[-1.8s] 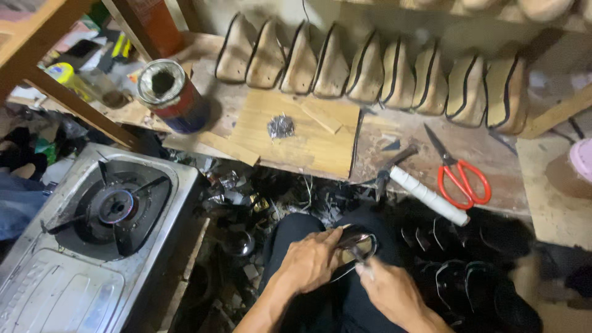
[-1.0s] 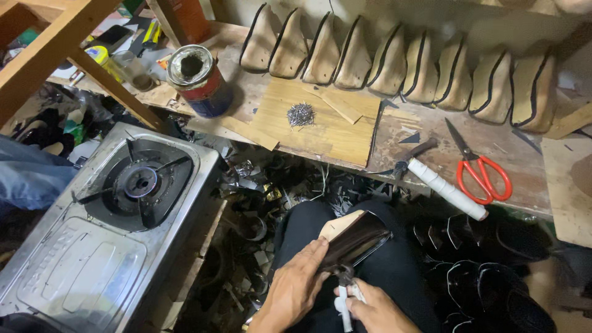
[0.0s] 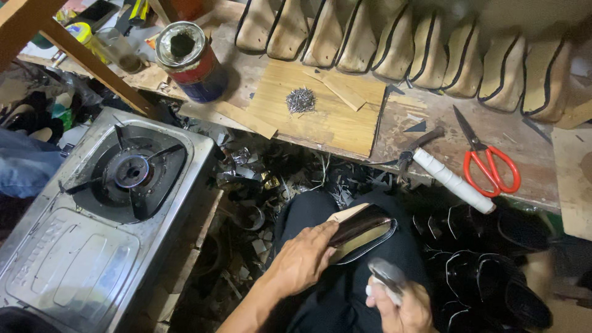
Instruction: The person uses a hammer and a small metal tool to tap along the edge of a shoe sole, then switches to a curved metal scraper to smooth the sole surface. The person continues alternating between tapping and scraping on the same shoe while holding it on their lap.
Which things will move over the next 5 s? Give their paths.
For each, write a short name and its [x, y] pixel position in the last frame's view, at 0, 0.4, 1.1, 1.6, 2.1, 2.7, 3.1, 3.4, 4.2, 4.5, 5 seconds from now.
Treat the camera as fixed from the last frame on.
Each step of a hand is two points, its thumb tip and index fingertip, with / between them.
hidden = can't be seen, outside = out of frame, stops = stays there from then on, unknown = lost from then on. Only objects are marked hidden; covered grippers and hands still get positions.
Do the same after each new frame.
dark brown shoe on a wooden last: [353, 237] [349, 232] [346, 232] [368, 214] [337, 242] [353, 234] [346, 241] [354, 244] [367, 241] [368, 234] [369, 231]
small metal pincers with white-wrapped handles: [385, 279] [354, 256] [352, 271] [369, 275] [370, 277] [370, 280] [354, 276] [358, 275] [382, 266] [393, 258] [399, 261]
left hand: [332, 252]/[333, 223] [322, 260]/[329, 220] [321, 261]/[329, 218] [369, 192]/[377, 161] [391, 259]/[389, 223] [331, 261]/[334, 229] [322, 270]/[331, 241] [326, 275]/[336, 243] [344, 262]/[354, 231] [349, 254]/[355, 223] [364, 243]/[366, 210]
right hand: [372, 279]/[372, 264] [358, 269]/[366, 269] [346, 274]/[353, 270] [349, 267]/[350, 260] [351, 269]/[351, 263] [364, 291]/[358, 290] [354, 287]/[351, 257] [367, 296]/[365, 267] [383, 281]/[377, 259] [393, 271]/[383, 244] [408, 277]/[409, 268]

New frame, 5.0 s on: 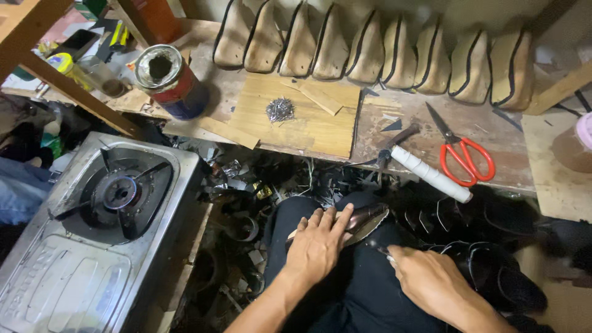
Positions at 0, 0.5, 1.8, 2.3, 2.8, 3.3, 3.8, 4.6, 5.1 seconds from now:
dark brown shoe on a wooden last: [352, 225] [357, 215] [331, 215] [305, 265] [367, 237] [149, 189] [76, 190] [327, 249] [338, 289]
small metal pincers with white-wrapped handles: [384, 252] [393, 239] [340, 243] [390, 215] [384, 201] [376, 207] [362, 219] [359, 236] [366, 292]
left hand: [348, 237]/[348, 205] [346, 229]/[346, 195] [293, 234]/[298, 214] [298, 271]/[310, 248] [348, 254]/[349, 218] [184, 224]/[137, 195] [101, 236]/[76, 189] [340, 266]/[310, 214] [325, 242]/[342, 247]
right hand: [394, 266]/[394, 258] [385, 241]/[388, 233] [339, 252]/[343, 250] [375, 231]/[375, 232] [365, 214]/[367, 204] [358, 211]/[361, 209] [345, 218]/[351, 212] [353, 243]/[350, 234] [377, 313]/[359, 303]

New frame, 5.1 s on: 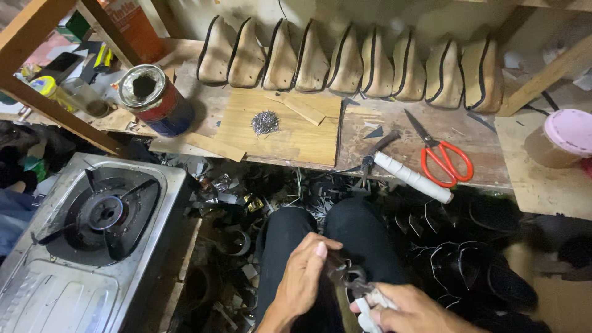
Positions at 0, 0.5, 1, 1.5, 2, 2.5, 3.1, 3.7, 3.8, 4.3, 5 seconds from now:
dark brown shoe on a wooden last: [335, 291] [334, 297] [341, 279] [357, 277] [348, 276] [363, 288] [365, 293] [365, 292] [363, 289] [365, 293] [365, 300]
small metal pincers with white-wrapped handles: [364, 294] [361, 282] [365, 266] [375, 264] [373, 264] [385, 286] [384, 279] [382, 270] [378, 272] [381, 270] [380, 277]
left hand: [319, 246]/[337, 250] [317, 241]/[334, 252] [324, 227]/[341, 242] [338, 225]/[353, 240] [327, 230]/[344, 243] [372, 283]/[351, 230] [366, 268]/[366, 236] [365, 265]/[361, 232] [359, 256]/[359, 230] [362, 264]/[360, 234] [361, 267]/[362, 240]
right hand: [375, 314]/[357, 305] [361, 296]/[346, 273] [366, 278]/[356, 251] [380, 279]/[379, 265] [387, 283]/[384, 268] [389, 296]/[383, 300] [387, 291]/[380, 254] [391, 289]/[383, 249] [382, 286]/[379, 250] [393, 292]/[385, 252] [386, 298]/[383, 268]

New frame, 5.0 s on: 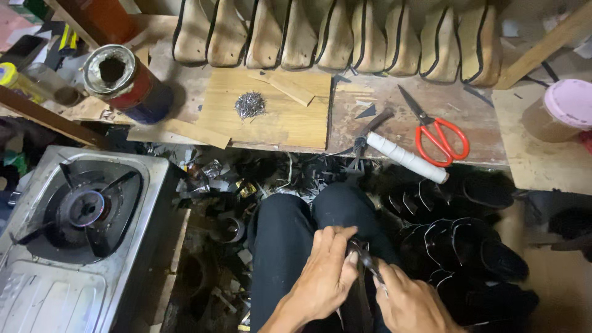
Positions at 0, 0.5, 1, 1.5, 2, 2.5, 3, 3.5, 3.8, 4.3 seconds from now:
dark brown shoe on a wooden last: [355, 294] [358, 301] [342, 283] [340, 276] [302, 254] [289, 239] [290, 241] [300, 250] [296, 253] [280, 268]
small metal pincers with white-wrapped handles: [372, 265] [371, 271] [419, 291] [357, 263] [338, 264] [316, 252] [313, 249] [311, 270] [311, 279] [316, 289]
left hand: [351, 261]/[352, 232] [347, 269]/[352, 243] [319, 233]/[338, 234] [319, 227]/[335, 234] [279, 237]/[291, 224] [267, 246]/[262, 227] [285, 254]/[273, 228] [286, 267]/[283, 243] [284, 270]/[283, 249] [280, 291]/[280, 265]
right hand: [379, 287]/[375, 257] [377, 292]/[376, 273] [376, 286]/[379, 271] [372, 273]/[381, 271] [340, 277]/[342, 277] [321, 269]/[309, 258] [330, 271]/[310, 230] [324, 289]/[313, 251] [317, 289]/[309, 253] [323, 301]/[313, 266]

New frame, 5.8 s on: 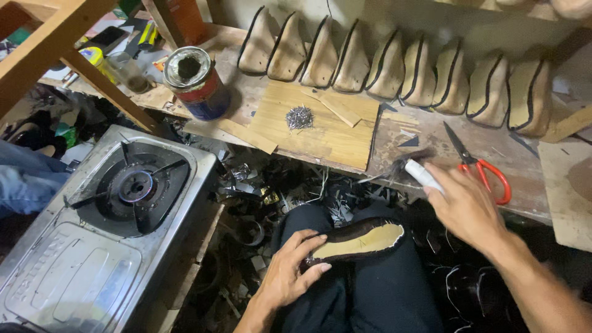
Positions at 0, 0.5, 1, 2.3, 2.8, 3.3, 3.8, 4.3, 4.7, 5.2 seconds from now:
dark brown shoe on a wooden last: [353, 242] [354, 242] [350, 243] [354, 238] [356, 240] [364, 244] [366, 243] [365, 242] [367, 240] [353, 233]
hammer with white-wrapped handle: [429, 181] [368, 272] [372, 295] [351, 270] [383, 290] [535, 309] [515, 290] [425, 254] [438, 254] [430, 248]
flat tan strip: [248, 136] [248, 136] [248, 136] [248, 136] [248, 136] [248, 136] [248, 136] [248, 136] [248, 136] [241, 122]
left hand: [325, 268]/[322, 237] [331, 267]/[311, 229] [326, 269]/[307, 231] [329, 261]/[312, 224] [334, 266]/[313, 228] [337, 247]/[344, 219] [343, 247]/[347, 222] [344, 244]/[349, 218] [354, 250]/[355, 216] [282, 149]/[278, 125]
right hand: [431, 189]/[430, 165] [363, 280]/[364, 253] [347, 284]/[347, 255] [341, 278]/[343, 247] [353, 283]/[357, 253] [451, 308]/[458, 286] [495, 300]/[509, 259] [417, 269]/[431, 261] [422, 273]/[417, 261] [410, 242]/[426, 229]

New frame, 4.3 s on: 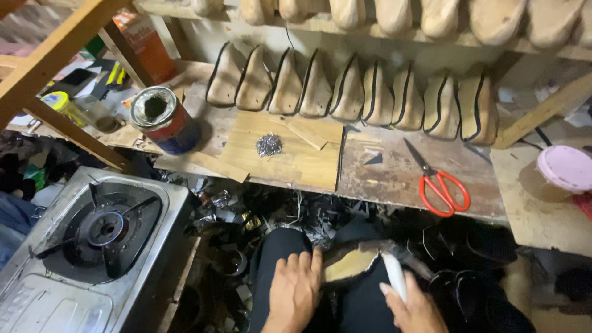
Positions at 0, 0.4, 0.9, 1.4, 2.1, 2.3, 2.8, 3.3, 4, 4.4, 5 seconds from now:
dark brown shoe on a wooden last: [339, 265] [341, 263] [326, 257] [326, 257] [326, 257] [326, 257] [326, 257] [328, 264] stops
hammer with white-wrapped handle: [395, 273] [406, 272] [398, 266] [401, 253] [388, 256] [393, 262] [374, 253] [386, 244] [378, 240] [423, 301] [409, 279]
flat tan strip: [218, 166] [218, 166] [209, 156] [172, 176] [103, 208] [119, 224] [321, 274] [333, 270] [327, 270] stops
left hand: [312, 273]/[315, 246] [321, 279]/[320, 244] [244, 184]/[237, 161] [170, 184]/[167, 168] [96, 232]/[91, 228] [93, 252]/[95, 247] [273, 287]/[281, 281] [277, 276]/[281, 259] [297, 273]/[288, 257] [297, 264]/[289, 250] [297, 267]/[291, 253]
right hand: [386, 290]/[399, 280] [391, 294]/[385, 282] [377, 264]/[391, 249] [377, 249]/[392, 233] [364, 259]/[384, 227] [372, 268]/[389, 251] [358, 264]/[359, 252] [368, 256]/[374, 241] [360, 249]/[367, 236] [426, 302]/[388, 304] [391, 295]/[400, 278]

